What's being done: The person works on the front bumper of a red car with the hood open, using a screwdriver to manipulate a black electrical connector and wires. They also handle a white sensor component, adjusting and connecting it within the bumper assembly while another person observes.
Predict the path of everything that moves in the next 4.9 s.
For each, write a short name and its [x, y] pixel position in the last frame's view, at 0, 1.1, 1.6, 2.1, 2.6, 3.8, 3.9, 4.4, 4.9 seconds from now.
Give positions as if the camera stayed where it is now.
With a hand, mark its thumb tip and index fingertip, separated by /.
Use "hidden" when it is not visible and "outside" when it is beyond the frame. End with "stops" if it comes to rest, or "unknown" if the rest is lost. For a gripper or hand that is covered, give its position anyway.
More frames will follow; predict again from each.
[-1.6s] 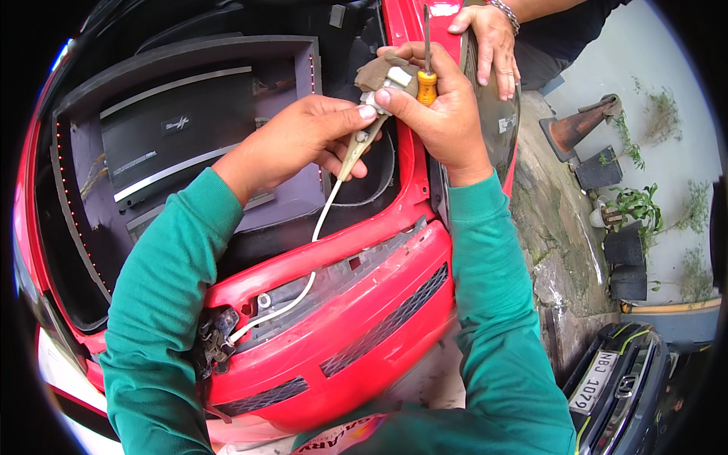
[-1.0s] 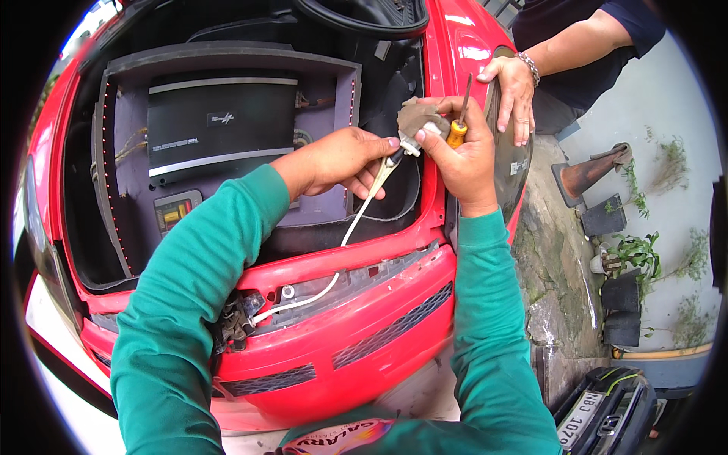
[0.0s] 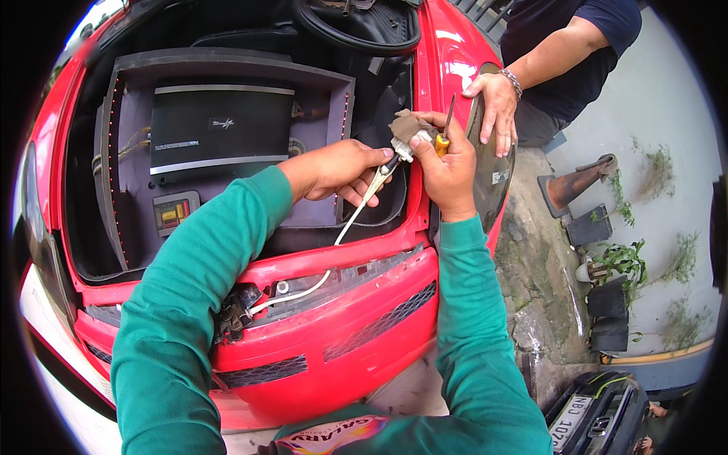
yellow-handled screwdriver: [442, 140] [429, 148] [439, 141] [435, 136] [431, 133] [413, 129] [413, 129] [416, 127] [438, 133]
white foam-wrapped actuator with cable: [409, 135] [396, 138] [404, 136] [404, 136] [401, 136] [389, 133] [388, 134] [392, 133] [406, 138]
beige tapered plastic cover: [378, 180] [361, 178] [320, 142] [336, 156] [354, 172] hidden hidden hidden hidden
left hand: [389, 150]/[385, 182] [375, 145]/[371, 148] [328, 110]/[328, 121] [381, 182]/[377, 182] [382, 181]/[370, 184] [365, 179]/[353, 185] [368, 179]/[359, 188] [371, 180]/[371, 188] [388, 173]/[386, 187]
right hand: [413, 137]/[419, 117] [402, 144]/[413, 125] [408, 136]/[417, 120] [406, 132]/[414, 119] [403, 126]/[406, 115] [393, 127]/[400, 115] [395, 128]/[402, 116] [401, 126]/[405, 116] [413, 128]/[410, 118]

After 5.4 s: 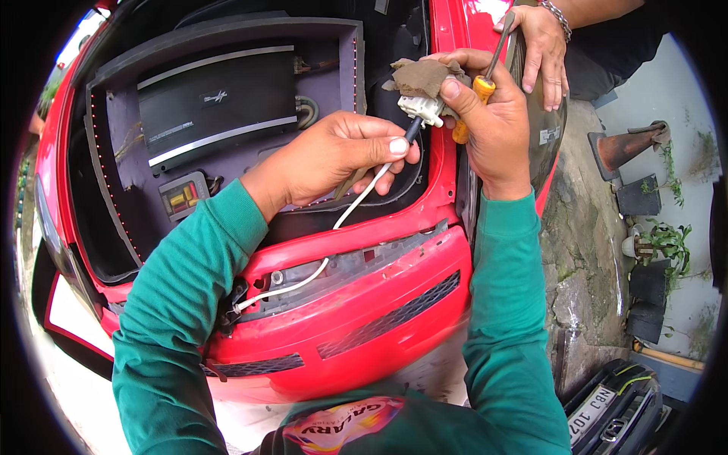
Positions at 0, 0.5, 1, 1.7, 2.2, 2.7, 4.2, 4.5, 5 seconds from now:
yellow-handled screwdriver: [485, 85] [465, 86] [470, 88] [469, 87] [459, 88] [449, 81] [436, 75] [435, 82] [429, 81]
white foam-wrapped actuator with cable: [424, 91] [421, 88] [421, 94] [421, 94] [420, 93] [421, 85] [397, 80] stops
beige tapered plastic cover: [351, 182] hidden hidden [359, 128] [356, 151] hidden hidden hidden hidden
left hand: [405, 142]/[410, 161] [412, 80]/[418, 71] [395, 79]/[416, 82] [400, 80]/[418, 77] [415, 105]/[420, 75] [379, 62]/[360, 25] [338, 219]/[369, 168] [280, 258]/[285, 223] unknown
right hand: [442, 79]/[441, 57] [433, 87]/[425, 54] [436, 88]/[427, 59] [437, 91]/[429, 57] [429, 93]/[423, 64] [422, 86]/[420, 59] [407, 83]/[414, 56] stops

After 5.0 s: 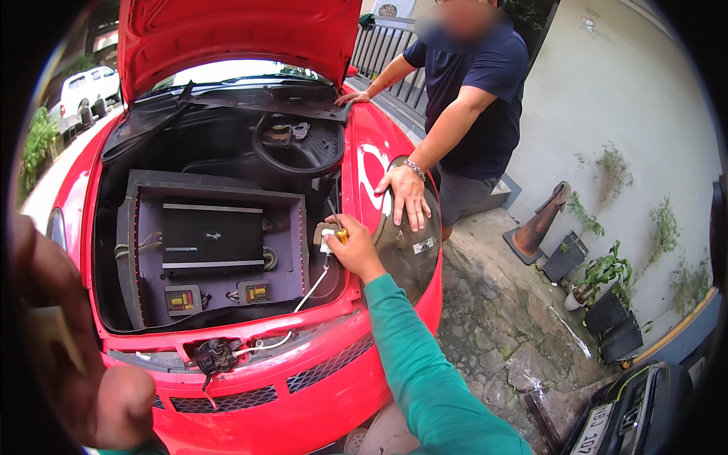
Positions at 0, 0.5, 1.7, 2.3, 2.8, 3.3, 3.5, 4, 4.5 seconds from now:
yellow-handled screwdriver: [341, 233] [343, 231] [61, 89] [254, 229] [358, 346] [335, 366] [333, 359] [314, 352] [271, 331]
white foam-wrapped actuator with cable: [325, 237] [327, 236] hidden hidden [339, 242] stops
right hand: [330, 237]/[332, 223] [329, 236]/[331, 221] [78, 109]/[89, 82] [285, 248]/[269, 223] [358, 357]/[350, 348] [328, 373]/[315, 361] [328, 368]/[312, 353] [304, 357]/[292, 338] [282, 339]/[284, 334]

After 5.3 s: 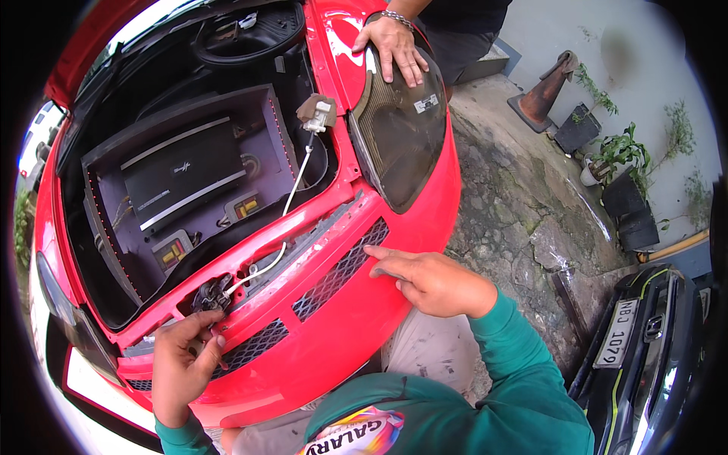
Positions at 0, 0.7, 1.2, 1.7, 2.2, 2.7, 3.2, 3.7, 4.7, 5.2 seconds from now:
yellow-handled screwdriver: [320, 272] [376, 290] [418, 266] [424, 268] [410, 262] [407, 305] [402, 351] [419, 383] [413, 376] [430, 454]
left hand: [214, 340]/[214, 318] [322, 348]/[309, 293] [340, 353]/[331, 326] [324, 285]/[294, 247] [320, 266]/[308, 241] [337, 388]/[330, 349] [355, 400]/[357, 355] [387, 404]/[384, 395] [385, 394]/[387, 380] outside
right hand: [402, 282]/[374, 268] [400, 294]/[384, 285] [391, 256]/[375, 244] [398, 260]/[380, 243] [395, 276]/[379, 247] [422, 297]/[399, 283] [439, 323]/[432, 332] [447, 318]/[423, 322] [405, 308]/[384, 314] [415, 396]/[406, 392]

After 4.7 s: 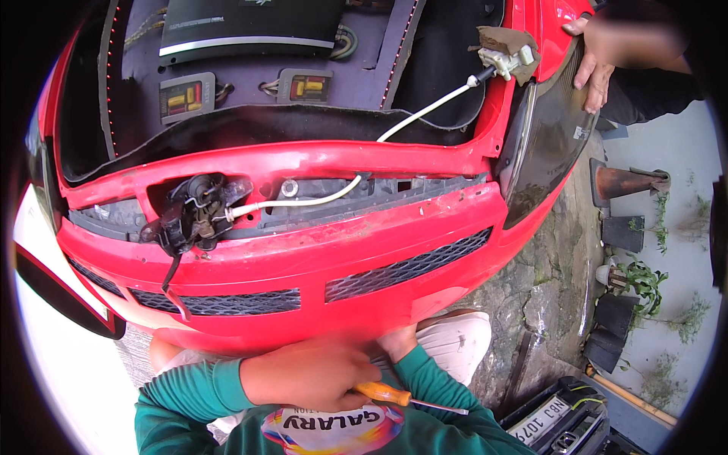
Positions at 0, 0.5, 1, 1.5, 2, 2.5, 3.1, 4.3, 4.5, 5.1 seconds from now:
yellow-handled screwdriver: [404, 398] outside outside hidden hidden hidden hidden outside outside [426, 294]
beige tapered plastic cover: hidden hidden hidden hidden hidden hidden hidden hidden [118, 232] [88, 236]
left hand: [366, 403]/[372, 386] outside unknown
right hand: [409, 294]/[384, 285] [372, 391]/[364, 380] [474, 430]/[466, 400] outside outside outside outside outside outside [427, 321]/[424, 257]

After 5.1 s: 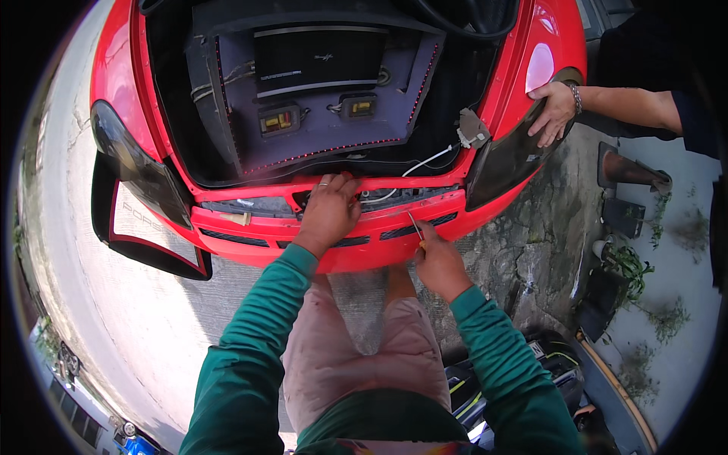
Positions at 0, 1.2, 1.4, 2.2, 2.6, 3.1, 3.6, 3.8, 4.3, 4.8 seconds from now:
yellow-handled screwdriver: [421, 239] [406, 200] [406, 197] [408, 199] [406, 197] hidden hidden hidden hidden [367, 214]
left hand: [353, 204]/[356, 182] [408, 182]/[394, 184] [409, 181]/[393, 182] [408, 181]/[392, 182] [410, 181]/[394, 185] [397, 191]/[391, 183] [400, 208]/[394, 200] [396, 209]/[394, 202] [398, 216]/[397, 204] [338, 235]/[328, 214]
right hand: [420, 250]/[421, 223] [412, 225]/[410, 200] [414, 220]/[410, 201] [418, 219]/[411, 195] [411, 222]/[409, 197] [419, 196]/[415, 190] [419, 197]/[415, 190] [417, 197]/[417, 190] [414, 196]/[414, 190] [373, 226]/[369, 208]

